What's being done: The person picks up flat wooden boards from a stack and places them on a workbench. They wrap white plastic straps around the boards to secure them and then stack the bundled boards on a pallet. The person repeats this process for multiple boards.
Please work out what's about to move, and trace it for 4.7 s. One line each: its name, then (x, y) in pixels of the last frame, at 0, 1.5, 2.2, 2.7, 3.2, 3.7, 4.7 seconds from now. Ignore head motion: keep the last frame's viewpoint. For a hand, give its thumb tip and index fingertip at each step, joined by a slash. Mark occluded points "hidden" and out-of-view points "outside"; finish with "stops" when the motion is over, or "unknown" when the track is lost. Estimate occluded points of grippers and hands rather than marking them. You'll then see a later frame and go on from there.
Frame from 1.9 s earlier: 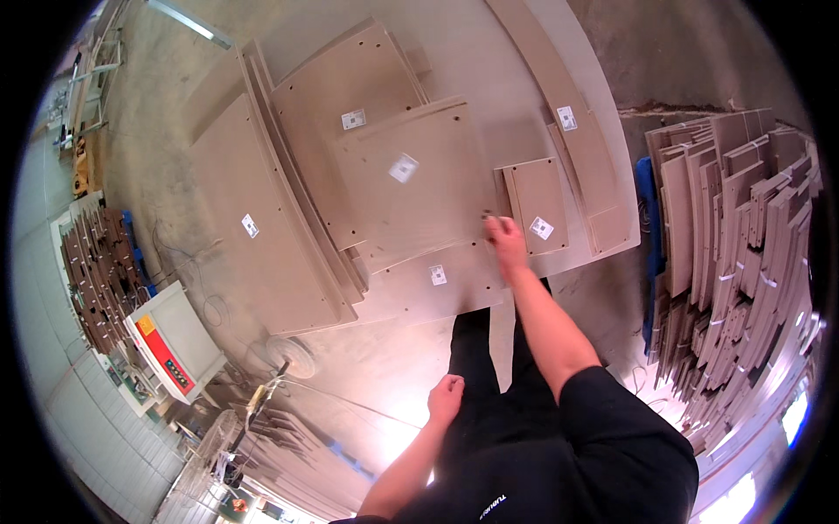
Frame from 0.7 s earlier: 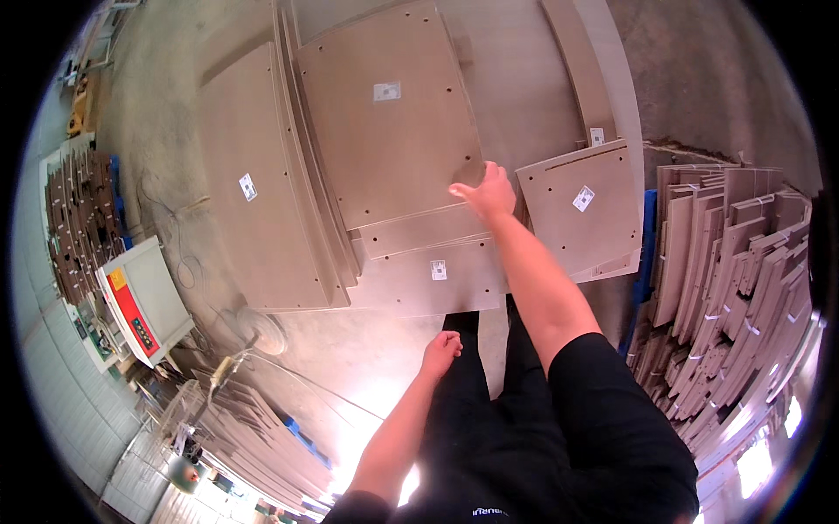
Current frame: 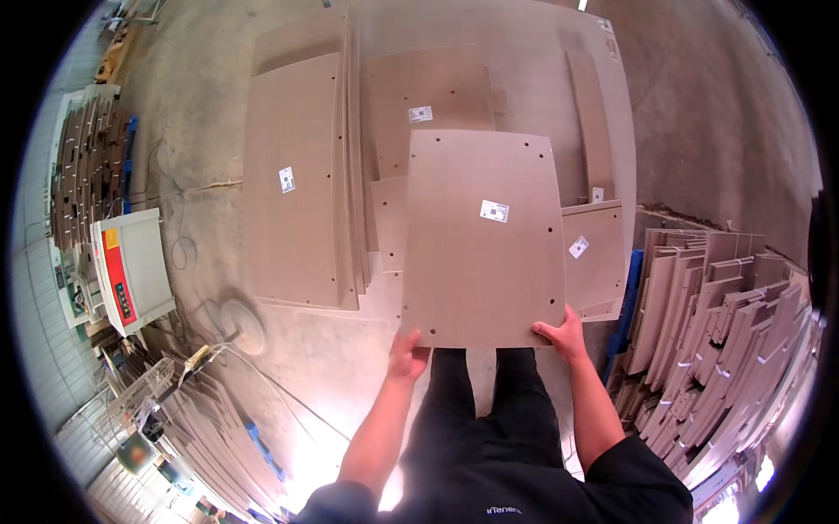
large rectangular labeled board: (482, 236) (317, 212) stops
medium labeled board with holes: (426, 98) (440, 122) (548, 214) (552, 255) (549, 208) (548, 201) (490, 232)
plain board with corner holes: (389, 223) (436, 222) (441, 302) (514, 287) (553, 271) (555, 270) (445, 240)
left hand: (416, 332)/(418, 311) (443, 254)/(447, 260) (431, 343)/(425, 331) (478, 322)/(471, 310) (494, 291)/(475, 279) (491, 299)/(481, 300) (410, 306)/(393, 286)
right hand: (534, 327)/(547, 304) (493, 162)/(501, 165) (594, 289)/(598, 288) (563, 333)/(568, 333) (550, 320)/(571, 317) (560, 321)/(572, 327) (562, 311)/(557, 313)

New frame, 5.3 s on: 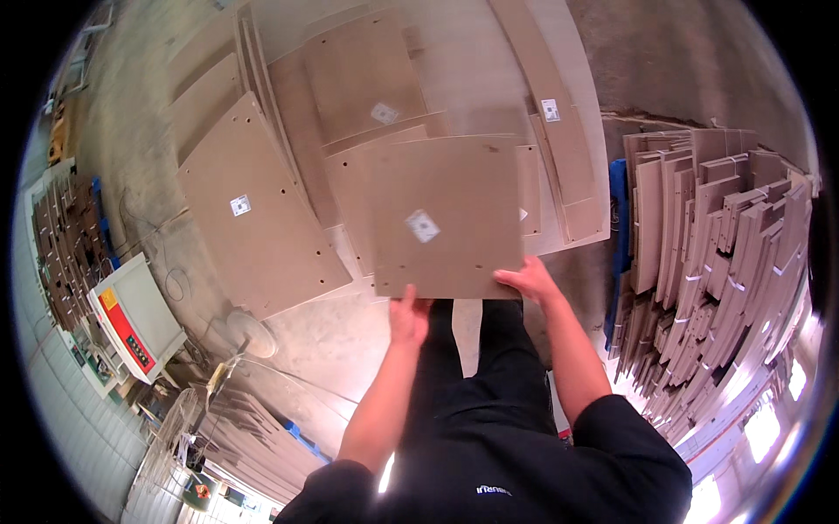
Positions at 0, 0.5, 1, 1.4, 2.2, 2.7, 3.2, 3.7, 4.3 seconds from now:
square board with diagonal label: (443, 216) (395, 206) (395, 206) (395, 206) (395, 206) (409, 258) (417, 255) (481, 324) (501, 376)
stack of small labeled boards: (528, 190) (528, 190) (515, 179) (522, 211) (415, 194) (421, 189) (429, 187) (498, 252) (531, 307)
stack of small labeled boards: hidden (480, 193) (480, 182) (489, 215) (382, 218) (373, 208) (374, 211) (433, 264) (461, 297)
left hand: (411, 285)/(408, 273) (435, 283)/(432, 276) (506, 215)/(476, 208) (494, 240)/(490, 249) (384, 240)/(341, 240) (362, 227)/(350, 236) (366, 236)/(355, 236) (424, 291)/(429, 283) (438, 321)/(438, 312)
right hand: (497, 274)/(499, 262) (507, 219)/(525, 209) (514, 217)/(536, 214) (540, 247)/(542, 242) (450, 233)/(478, 203) (450, 224)/(474, 192) (456, 207)/(473, 191) (527, 265)/(524, 257) (536, 322)/(535, 313)

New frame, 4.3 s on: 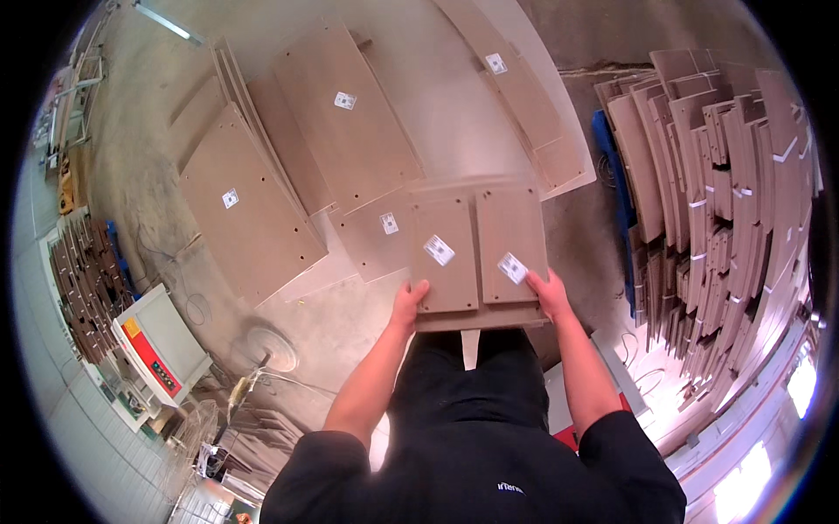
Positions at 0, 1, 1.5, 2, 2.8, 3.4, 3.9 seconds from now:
square board with diagonal label: (478, 314) (371, 132) (371, 132) (371, 132) (358, 172) (366, 165) hidden
squarish board with straight label: (376, 236) (376, 236) (376, 236) (376, 236) (392, 256) (388, 275) (381, 164)
stack of small labeled boards: (509, 245) (453, 162) (473, 149) (454, 110) (452, 73) stops
stack of small labeled boards: (443, 255) (361, 183) (420, 154) hidden hidden hidden hidden
left hand: (425, 284)/(427, 279) (365, 221)/(339, 218) (424, 199)/(401, 181) (433, 269)/(434, 262) (380, 290)/(383, 286) (342, 308)/(341, 297) (353, 174)/(325, 166)
right hand: (529, 274)/(529, 268) (478, 189)/(483, 183) (499, 174)/(499, 166) (486, 124)/(500, 113) (443, 175)/(449, 182) (456, 163)/(466, 167) (444, 181)/(462, 169)

